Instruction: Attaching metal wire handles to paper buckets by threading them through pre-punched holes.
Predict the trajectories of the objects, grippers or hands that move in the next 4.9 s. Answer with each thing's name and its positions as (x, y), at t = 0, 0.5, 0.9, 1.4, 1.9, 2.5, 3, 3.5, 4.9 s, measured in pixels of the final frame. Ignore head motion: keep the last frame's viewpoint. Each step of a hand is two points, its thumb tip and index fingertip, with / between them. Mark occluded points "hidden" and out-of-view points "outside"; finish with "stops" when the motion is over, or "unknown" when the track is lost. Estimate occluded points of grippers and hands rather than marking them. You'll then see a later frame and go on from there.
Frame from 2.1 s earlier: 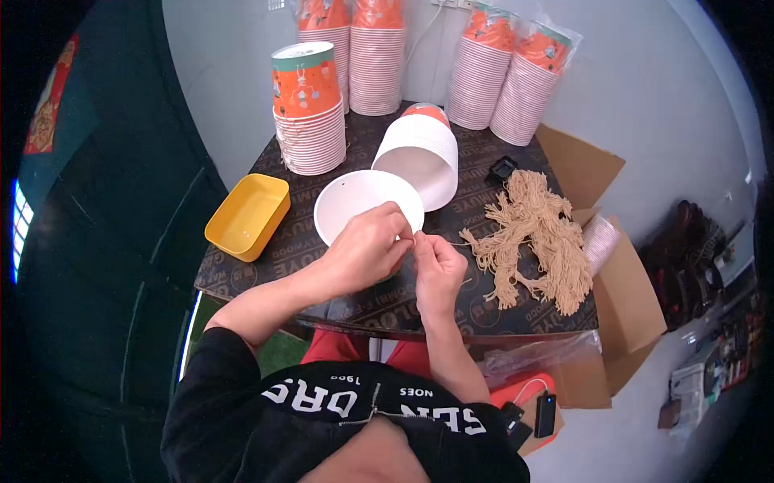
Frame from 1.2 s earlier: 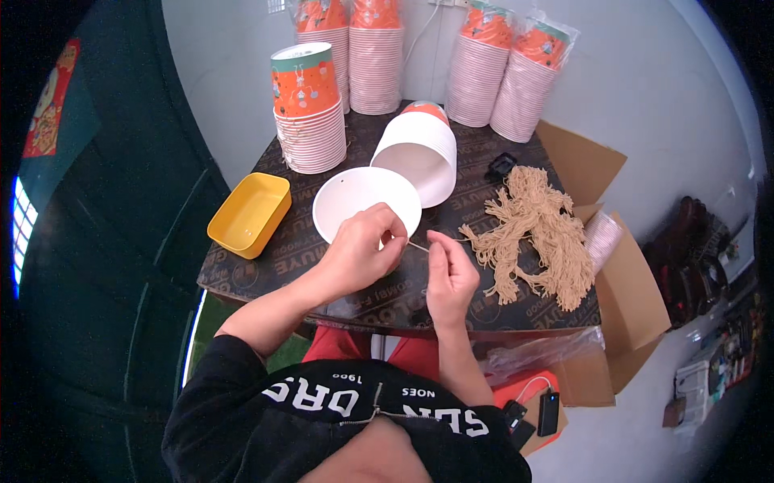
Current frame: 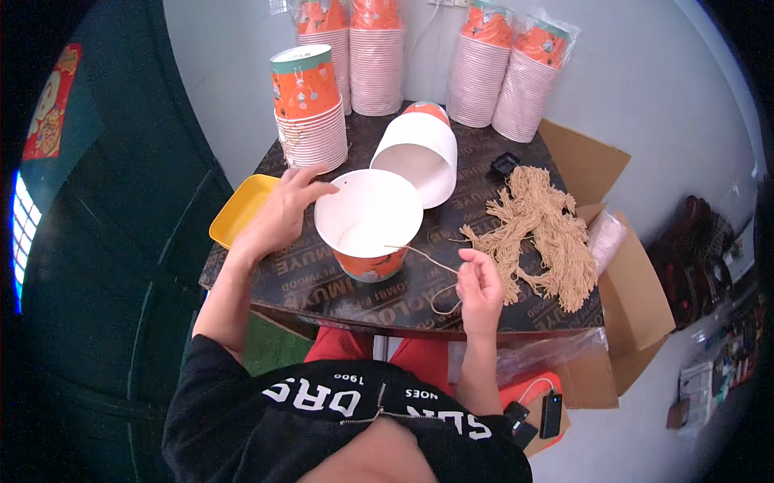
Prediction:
tan twine handle: (455, 270) (453, 267) (453, 230) (431, 236) (392, 276) (397, 275) (411, 247) (416, 237) (413, 227)
left hand: (304, 201)/(326, 191) (342, 275)/(349, 263) (403, 270)/(424, 238) (386, 304)/(391, 304) (352, 318)/(361, 310) (346, 303)/(348, 298) (321, 248)/(337, 231) (354, 279)/(361, 265) (348, 243)/(355, 239)
right hand: (462, 266)/(461, 255) (469, 296)/(456, 282) (507, 280)/(456, 218) (436, 293)/(419, 249) (359, 314)/(367, 287) (365, 312)/(369, 299) (402, 290)/(404, 283) (414, 284)/(419, 283) (389, 287)/(395, 285)

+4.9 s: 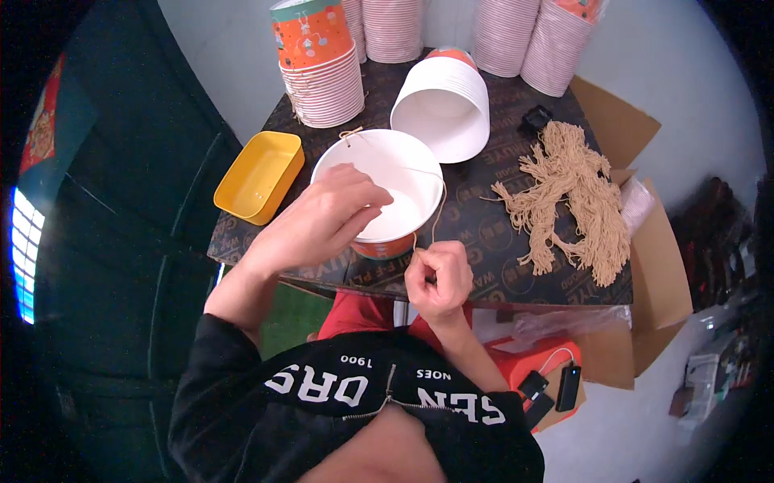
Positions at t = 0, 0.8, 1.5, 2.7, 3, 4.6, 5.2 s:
left hand: (367, 205)/(376, 199) (396, 217)/(403, 210) (395, 217)/(403, 209) (391, 226)/(412, 217) (397, 226)/(412, 216) (388, 217)/(414, 205) (396, 222)/(387, 226)
right hand: (415, 253)/(422, 252) (414, 242)/(420, 238) (418, 243)/(423, 238) (412, 246)/(414, 242) (412, 241)/(416, 238) (419, 239)/(423, 233) (421, 240)/(425, 237)

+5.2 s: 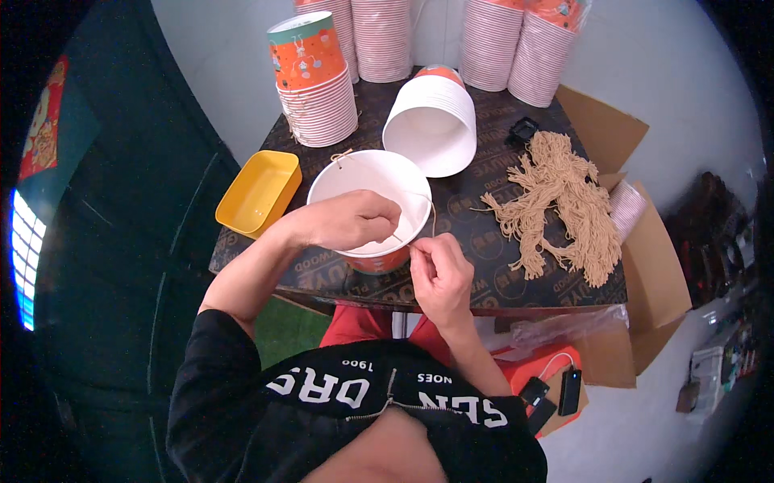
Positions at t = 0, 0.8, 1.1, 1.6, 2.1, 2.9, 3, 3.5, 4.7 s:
tan twine handle: (431, 203) (426, 206) (426, 205) (418, 205) (412, 217) (416, 217) (417, 216) (368, 196) (407, 234)
left hand: (391, 234)/(382, 237) (407, 241)/(397, 245) (406, 241)/(398, 247) (408, 247)/(410, 248) (412, 241)/(410, 242) (412, 251)/(410, 243) (412, 251)/(410, 243) (405, 244)/(400, 236) (402, 235)/(401, 230)
right hand: (415, 251)/(419, 247) (402, 257)/(405, 254) (413, 256)/(416, 250) (427, 225)/(422, 209) (429, 234)/(434, 224) (428, 240)/(430, 236) (431, 236)/(431, 230) (420, 239)/(417, 229) (410, 248)/(414, 242)

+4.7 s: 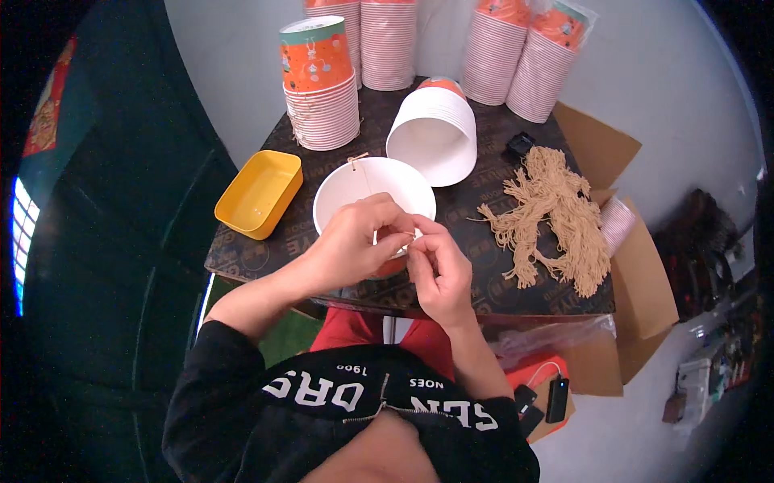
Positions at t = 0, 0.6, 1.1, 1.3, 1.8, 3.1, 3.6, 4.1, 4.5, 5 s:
orange paper bucket with white interior: (375, 213) (377, 213) (370, 214) (369, 215) (379, 214) (390, 216) (398, 216) (391, 226) (241, 126) (260, 6)
tan twine handle: (409, 239) (412, 224) (409, 223) (411, 224) (414, 226) (429, 208) (435, 212) (393, 295) (367, 207) (342, 113)
left hand: (404, 240)/(403, 236) (385, 261)/(384, 258) (391, 267)/(390, 263) (393, 268)/(393, 262) (392, 254)/(392, 251) (386, 261)/(389, 257) (370, 251)/(371, 243) (326, 197)/(313, 218) (210, 98)/(207, 103) (294, 16)/(292, 14)
right hand: (410, 253)/(415, 248) (414, 247)/(418, 251) (408, 249)/(414, 248) (409, 251)/(412, 248) (404, 259)/(407, 253) (419, 254)/(429, 250) (428, 257)/(435, 253) (497, 267)/(494, 257) (489, 268)/(484, 262) (488, 274)/(482, 271)

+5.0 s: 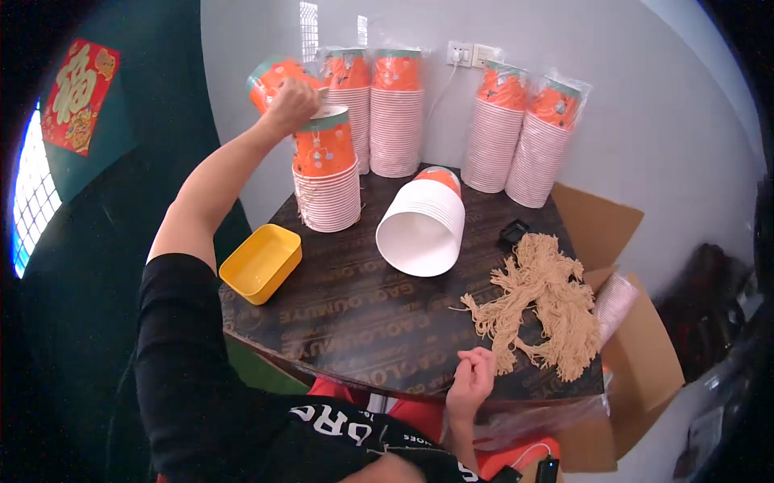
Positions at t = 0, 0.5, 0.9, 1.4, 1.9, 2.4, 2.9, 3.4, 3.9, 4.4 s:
orange paper bucket with white interior: (279, 87) (315, 112) (323, 136) stops
tan twine handle: (341, 201) (336, 138) hidden hidden hidden hidden hidden hidden hidden hidden
orange paper bucket with white interior: (418, 243) (418, 243) (418, 243) (418, 243) (421, 242) (421, 249) (396, 290) (377, 300) stops
tan twine handle: hidden hidden hidden hidden hidden hidden hidden hidden (452, 315) (437, 354)
left hand: (310, 99)/(309, 96) (333, 148)/(327, 146) (371, 228)/(366, 211) (382, 258)/(376, 227) (381, 258)/(385, 238) (364, 242)/(379, 236) (360, 241)/(373, 245) (361, 248)/(363, 243) (356, 239)/(362, 238) (319, 208)/(329, 208)
right hand: (467, 360)/(461, 356) (461, 359)/(458, 355) (455, 344)/(456, 334) (461, 268)/(471, 254) (461, 257)/(468, 259) (456, 263)/(461, 268) (440, 282)/(448, 294) (485, 290)/(485, 289) (460, 319)/(460, 313) (384, 378)/(388, 378)

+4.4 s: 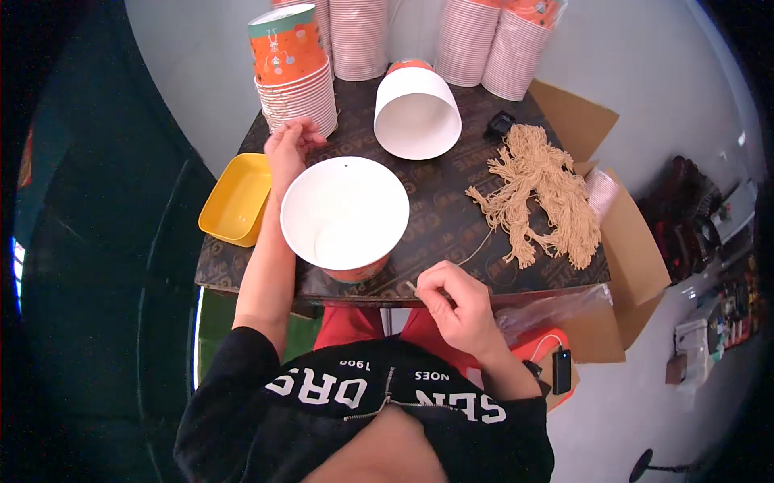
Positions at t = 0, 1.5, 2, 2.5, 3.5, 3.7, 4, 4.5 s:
orange paper bucket with white interior: (346, 219) (372, 211) (370, 210) (369, 210) (355, 213) (359, 214) stops
tan twine handle: (472, 255) (475, 254) (475, 255) (471, 254) (428, 219) (415, 220) stops
left hand: (296, 123)/(307, 120) (348, 233)/(349, 226) (379, 245)/(403, 225) (381, 239)/(380, 240) (413, 238)/(407, 238) (408, 236)/(404, 237) (405, 236)/(405, 236) (404, 235)/(400, 229)
right hand: (421, 293)/(427, 291) (407, 264)/(409, 270) (403, 252)/(405, 257) (405, 257)/(403, 262) (444, 236)/(433, 239) (429, 234)/(425, 221) (419, 238)/(419, 222) (418, 240)/(425, 232)

